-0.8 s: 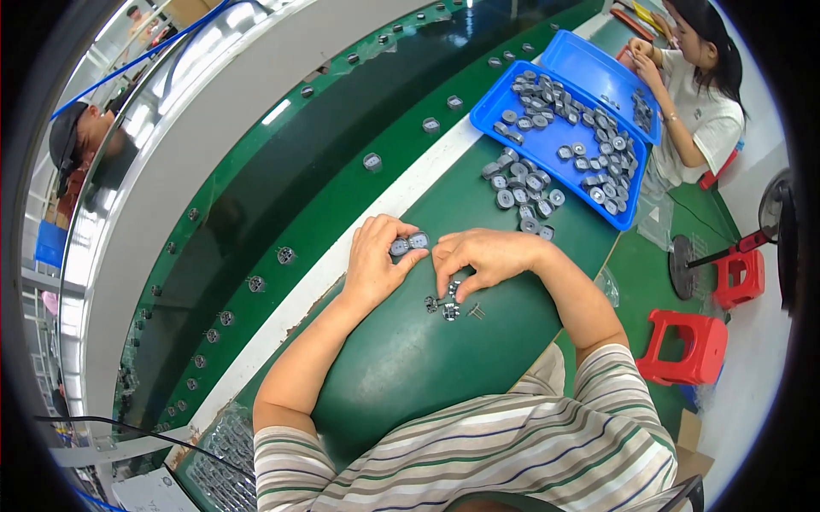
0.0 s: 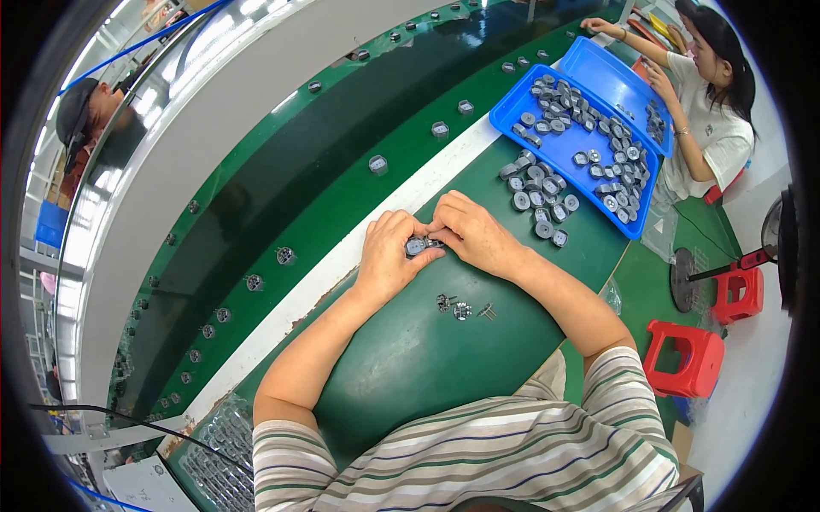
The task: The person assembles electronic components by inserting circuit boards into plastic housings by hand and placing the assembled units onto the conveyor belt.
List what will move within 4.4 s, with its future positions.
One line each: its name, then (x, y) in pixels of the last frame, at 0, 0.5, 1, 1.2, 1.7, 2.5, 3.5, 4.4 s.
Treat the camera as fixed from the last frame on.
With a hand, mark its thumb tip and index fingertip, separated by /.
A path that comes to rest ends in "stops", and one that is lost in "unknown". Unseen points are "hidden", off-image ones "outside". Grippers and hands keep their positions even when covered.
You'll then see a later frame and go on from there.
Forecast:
gray round plastic housing: (432, 242) (423, 226) (350, 244) (323, 252) (265, 268) stops
gray round plastic housing: (415, 246) (402, 248) (402, 248) (402, 248) (402, 248) (402, 248) (432, 277) (428, 243)
gray round plastic housing: (378, 165) (378, 165) (378, 165) (373, 170) (469, 232) (471, 237) (383, 182) (309, 216)
small round circuit board: (433, 242) (425, 223) (350, 242) (323, 249) (265, 266) stops
small round circuit board: (445, 302) (456, 303) (438, 261) (436, 244) (459, 235) (468, 225) (380, 182) (309, 214)
small round circuit board: (463, 311) (463, 311) (463, 311) (463, 311) (463, 311) (463, 311) (463, 311) (450, 261)
left hand: (441, 256)/(424, 236) (420, 236)/(410, 219) (361, 194)/(343, 165) (370, 190)/(360, 175) (436, 243)/(430, 225) (441, 252)/(431, 230) (381, 196)/(367, 184) (421, 257)/(431, 241)
right hand: (436, 238)/(438, 230) (454, 318)/(440, 303) (436, 255)/(440, 251) (440, 236)/(440, 234) (460, 234)/(455, 230) (463, 222)/(462, 214) (433, 282)/(428, 263) (466, 259)/(458, 256)

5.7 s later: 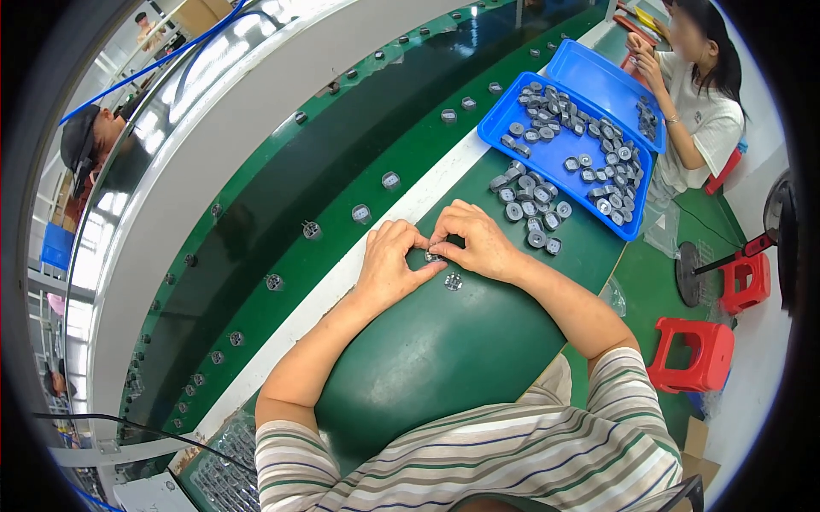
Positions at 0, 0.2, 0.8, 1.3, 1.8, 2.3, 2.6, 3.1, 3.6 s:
gray round plastic housing: (433, 257) (432, 258) (420, 251) (322, 246) (310, 263) (310, 263) (310, 263) (310, 263) hidden
gray round plastic housing: (361, 214) (361, 214) (361, 214) (361, 214) (413, 253) (439, 261) (437, 263) (431, 260) (322, 229)
small round circuit board: (452, 282) (452, 282) (452, 282) (448, 269) (443, 257) (439, 245) (447, 245) (430, 260) hidden
small round circuit board: (433, 256) (432, 257) (420, 248) (321, 244) (310, 261) (310, 261) (310, 261) (310, 261) hidden
left hand: (439, 267)/(424, 249) (439, 268)/(425, 250) (425, 263)/(414, 245) (332, 249)/(318, 232) (399, 261)/(390, 247) (438, 276)/(426, 256) (435, 275)/(422, 254) (435, 274)/(421, 254) (343, 232)/(330, 219)
right hand: (436, 251)/(439, 246) (437, 250)/(443, 244) (453, 251)/(443, 240) (446, 258)/(448, 247) (455, 255)/(445, 247) (447, 248)/(450, 236) (447, 238)/(453, 229) (435, 257)/(440, 251) (436, 243)/(433, 223)

